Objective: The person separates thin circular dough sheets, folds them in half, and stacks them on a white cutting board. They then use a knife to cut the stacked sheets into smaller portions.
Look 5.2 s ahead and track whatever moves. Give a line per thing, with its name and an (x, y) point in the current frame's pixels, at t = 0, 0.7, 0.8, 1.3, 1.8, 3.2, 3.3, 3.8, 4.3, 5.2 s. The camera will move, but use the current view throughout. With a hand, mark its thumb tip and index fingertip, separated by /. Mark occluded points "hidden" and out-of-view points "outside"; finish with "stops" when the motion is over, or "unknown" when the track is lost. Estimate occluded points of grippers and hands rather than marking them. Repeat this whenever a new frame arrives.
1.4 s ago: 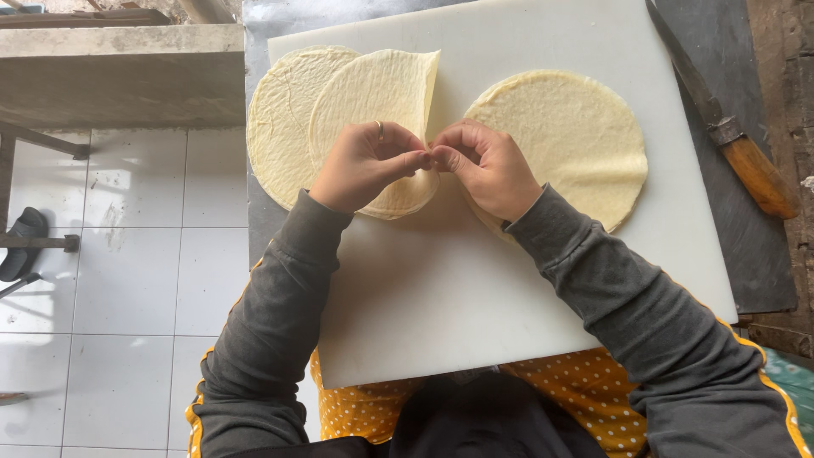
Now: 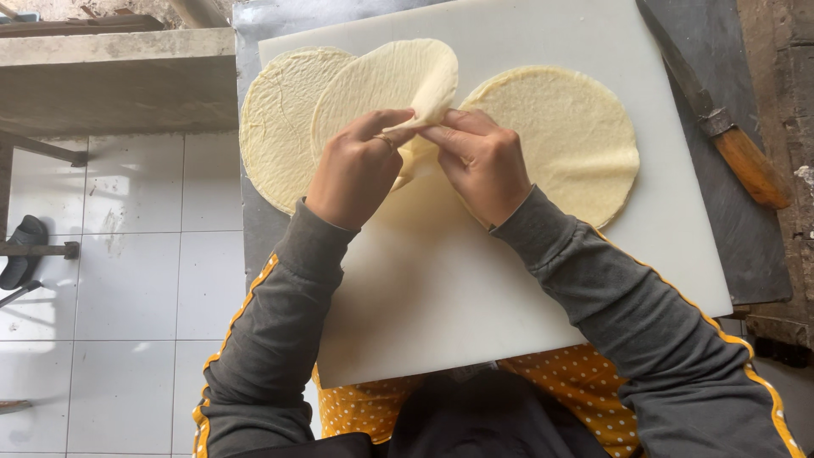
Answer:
thin round dough sheet: (413, 95) (433, 128) (430, 134) (442, 173) (446, 167) (467, 164) (467, 164) (471, 165) (462, 152) (446, 155)
thin round dough sheet: (379, 102) (401, 154) (404, 164) (407, 186) (404, 181) (404, 172) (403, 172) (404, 179) (408, 175) (416, 211)
left hand: (390, 150)/(417, 128) (409, 135)/(400, 131) (394, 139)/(407, 127) (404, 149)/(408, 143) (403, 149)/(400, 140) (399, 149)/(405, 135) (399, 148)/(405, 133) (415, 142)/(407, 138) (404, 143)/(402, 117) (400, 122)/(394, 116)
right hand: (445, 145)/(422, 124) (439, 138)/(435, 126) (439, 146)/(423, 123) (446, 154)/(437, 134) (453, 142)/(455, 135) (477, 142)/(465, 130) (477, 141)/(463, 129) (472, 141)/(456, 117) (472, 146)/(470, 126) (471, 137)/(460, 135)

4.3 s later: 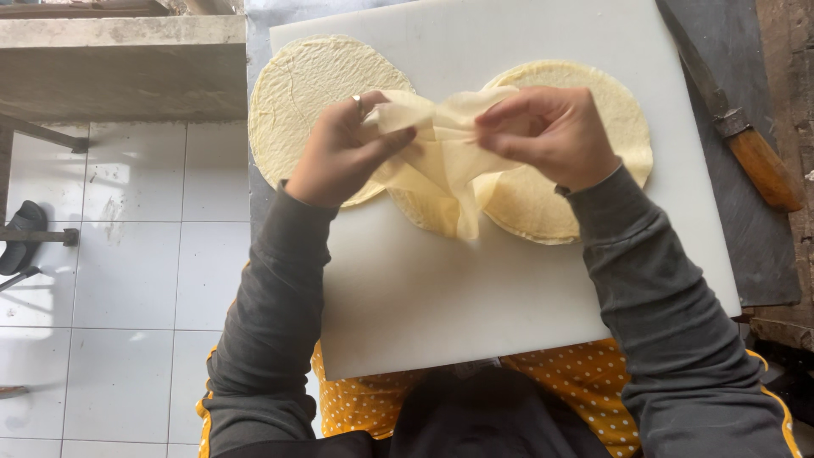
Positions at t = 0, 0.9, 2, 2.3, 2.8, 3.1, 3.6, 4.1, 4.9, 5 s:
thin round dough sheet: (471, 146) (455, 148) (625, 124) (669, 223) (604, 324) (636, 96) (555, 155) (555, 153) (548, 156) (548, 156)
thin round dough sheet: (417, 168) (424, 205) (340, 132) (329, 140) (329, 140) (329, 140) (329, 140) (329, 140) (306, 140) (317, 143)
left hand: (413, 136)/(411, 109) (410, 114)/(403, 108) (275, 57)/(276, 70) (444, 159)/(402, 58) (533, 329)/(524, 304) (515, 140)/(511, 133) (484, 206)/(494, 200) (489, 219)/(495, 208) (354, 100)/(350, 81) (328, 93)/(329, 61)
right hand: (482, 140)/(480, 120) (482, 130)/(469, 129) (672, 77)/(660, 82) (657, 211)/(624, 198) (676, 325)/(667, 320) (706, 132)/(731, 119) (625, 184)/(621, 180) (632, 183)/(622, 177) (539, 202)/(551, 133) (541, 201)/(552, 134)

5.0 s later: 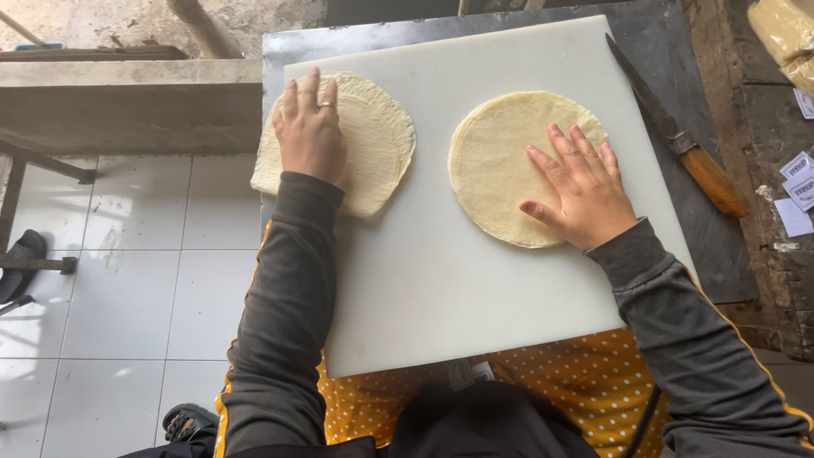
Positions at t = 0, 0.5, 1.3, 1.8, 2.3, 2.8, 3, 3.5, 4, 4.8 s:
thin round dough sheet: (324, 153) (334, 160) (571, 266) (564, 171) (545, 160) (561, 149) stops
stack of round dough sheets: (346, 137) (346, 137) (346, 137) (346, 137) (346, 137) (346, 137) (339, 134) (353, 128) (437, 119) (424, 124)
left hand: (333, 115)/(335, 88) (338, 111)/(333, 99) (504, 229)/(500, 216) (482, 119)/(466, 101) (462, 132)/(456, 96) (411, 137)/(393, 128) (404, 134)/(394, 124) (397, 152)/(387, 148) (470, 158)/(466, 156) (459, 162)/(458, 164)
right hand: (524, 209)/(532, 153) (523, 206)/(532, 155) (572, 250)/(563, 235) (582, 141)/(586, 115) (587, 134)/(597, 101) (538, 177)/(543, 134) (527, 160)/(531, 129) (492, 140)/(497, 113) (483, 150)/(465, 129) (471, 175)/(471, 163)

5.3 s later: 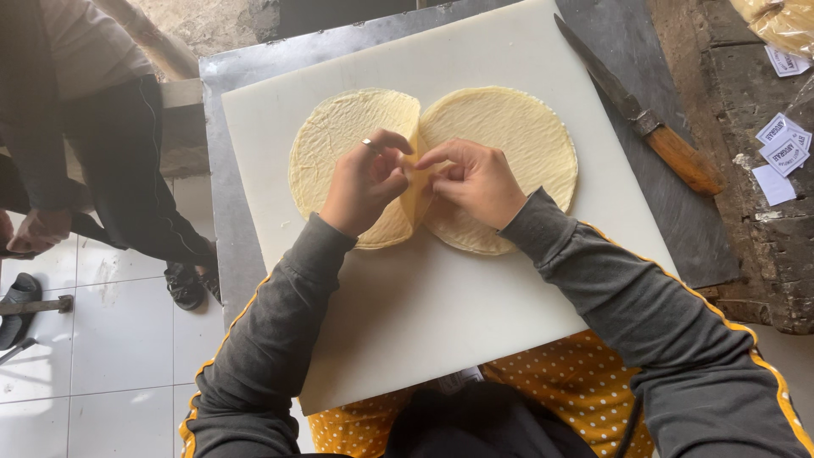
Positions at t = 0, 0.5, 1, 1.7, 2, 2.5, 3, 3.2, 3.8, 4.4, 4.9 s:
stack of round dough sheets: (350, 159) (351, 162) (355, 171) (367, 187) (360, 182) (379, 212) (312, 161) (267, 140) (290, 170) stops
thin round dough sheet: hidden (416, 196) (422, 190) (428, 199) (426, 183) (431, 218) (424, 170) (422, 146) (565, 204) (534, 261) (490, 180)
left hand: (402, 170)/(405, 160) (395, 170)/(406, 161) (400, 176)/(399, 163) (401, 175)/(410, 166) (360, 166)/(375, 144) (393, 195)/(414, 156) (272, 153)/(272, 106) (227, 142)/(220, 103) (335, 148)/(295, 104) (426, 277)/(389, 235) (435, 137)/(412, 95)
right hand: (437, 181)/(425, 167) (429, 183)/(419, 168) (415, 187)/(422, 180) (420, 191)/(413, 176) (435, 179)/(423, 163) (430, 202)/(413, 191) (446, 179)/(426, 156) (463, 166)/(444, 142) (559, 216)/(519, 167) (592, 279)/(555, 212) (545, 146)/(543, 80)

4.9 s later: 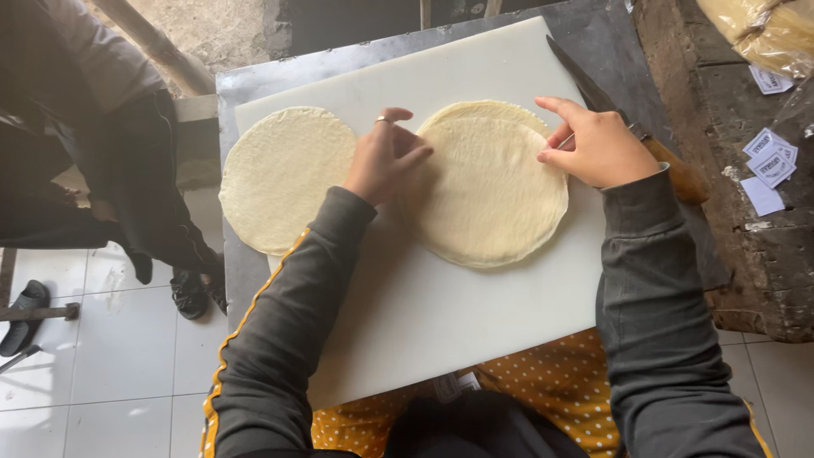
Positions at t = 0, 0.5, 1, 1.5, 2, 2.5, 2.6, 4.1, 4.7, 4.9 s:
stack of round dough sheets: (291, 179) (291, 179) (291, 179) (291, 186) (333, 161) (336, 161) (336, 162) (348, 174) (297, 147) (291, 152)
thin round dough sheet: hidden hidden hidden hidden hidden hidden hidden (404, 155) (420, 142) (427, 139)
left hand: (434, 146)/(411, 106) (424, 148)/(410, 106) (467, 209)/(451, 137) (370, 178)/(349, 159) (346, 139)/(348, 137) (358, 154)/(362, 154) (365, 161)/(373, 164) (344, 172)/(345, 159) (261, 153)/(258, 121) (245, 152)/(244, 122)
right hand: (538, 154)/(536, 92) (552, 135)/(553, 85) (472, 182)/(480, 119) (459, 189)/(473, 125) (392, 177)/(384, 148) (386, 190)/(380, 161) (385, 177)/(388, 162) (406, 164)/(401, 153) (459, 136)/(446, 103) (481, 125)/(468, 91)

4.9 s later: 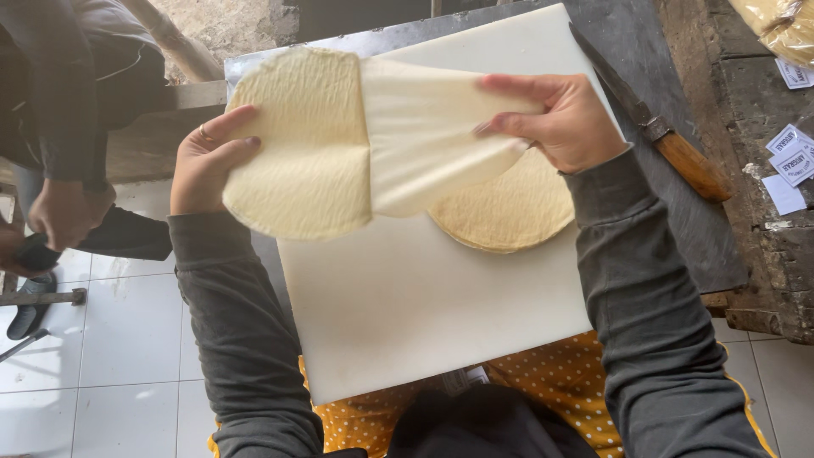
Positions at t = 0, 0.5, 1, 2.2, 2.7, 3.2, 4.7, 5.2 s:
stack of round dough sheets: (299, 144) (342, 171) (331, 176) (331, 176) (331, 176) (331, 176) (343, 152) (344, 151)
thin round dough sheet: (439, 134) (555, 127) (545, 302) (495, 170) (499, 175) stops
left hand: (253, 143)/(252, 112) (297, 164)/(298, 139) (457, 273)/(488, 159) (457, 232)/(482, 186) (462, 238)/(474, 225) (459, 228)/(464, 185) (377, 142)/(384, 141) (397, 158)/(399, 155)
right hand: (496, 121)/(484, 85) (620, 119)/(626, 71) (604, 306)/(567, 247) (565, 207)/(561, 201) (567, 214)/(561, 210) (535, 221)/(530, 179) (408, 171)/(399, 143) (413, 156)/(410, 150)

